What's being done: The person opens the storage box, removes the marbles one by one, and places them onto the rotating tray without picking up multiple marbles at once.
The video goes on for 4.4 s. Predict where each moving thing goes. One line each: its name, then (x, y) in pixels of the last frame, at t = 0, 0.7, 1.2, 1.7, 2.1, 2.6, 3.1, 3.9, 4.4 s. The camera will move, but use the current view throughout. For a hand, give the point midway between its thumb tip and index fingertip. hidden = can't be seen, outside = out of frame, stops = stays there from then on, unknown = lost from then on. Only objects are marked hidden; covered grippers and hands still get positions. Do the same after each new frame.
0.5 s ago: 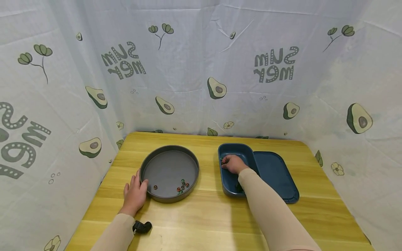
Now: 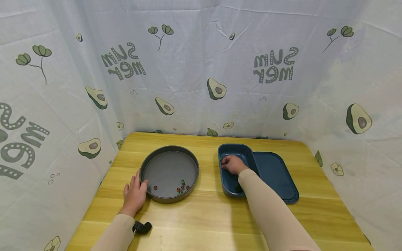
green glass marble: hidden hidden hidden hidden hidden hidden (225, 163) (216, 157) (213, 160)
right hand: (230, 168) (230, 168) (230, 168) (230, 168) (230, 168) (231, 169) (232, 166) (224, 160) (220, 164)

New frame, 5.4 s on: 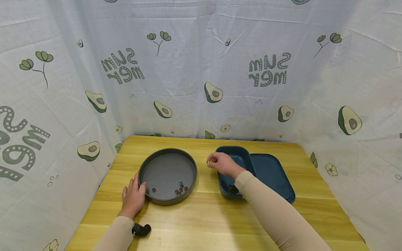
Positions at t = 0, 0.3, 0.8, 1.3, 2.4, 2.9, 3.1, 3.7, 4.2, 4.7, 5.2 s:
green glass marble: (208, 162) (207, 162) (207, 163) (207, 163) (207, 163) (203, 163) (201, 164) (190, 168) (186, 172) (182, 180) (182, 180)
right hand: (215, 166) (214, 166) (214, 166) (214, 166) (214, 166) (210, 166) (208, 167) (197, 172) (192, 176) (197, 168) (227, 153)

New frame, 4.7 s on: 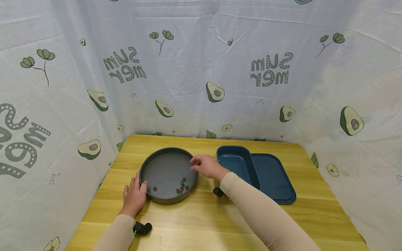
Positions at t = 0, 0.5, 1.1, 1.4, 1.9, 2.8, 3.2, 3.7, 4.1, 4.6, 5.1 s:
green glass marble: hidden hidden hidden hidden hidden (220, 153) (212, 154) (204, 154) (196, 158) (187, 167) (185, 170)
right hand: (198, 167) (228, 153) (227, 163) (227, 164) (227, 163) (227, 155) (218, 155) (210, 156) (202, 160) (193, 169) (191, 173)

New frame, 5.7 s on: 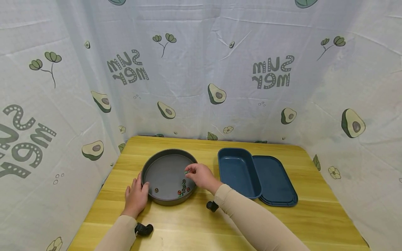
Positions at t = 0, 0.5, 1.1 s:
green glass marble: (186, 172) (185, 173) (165, 173)
right hand: (192, 175) (191, 175) (204, 163)

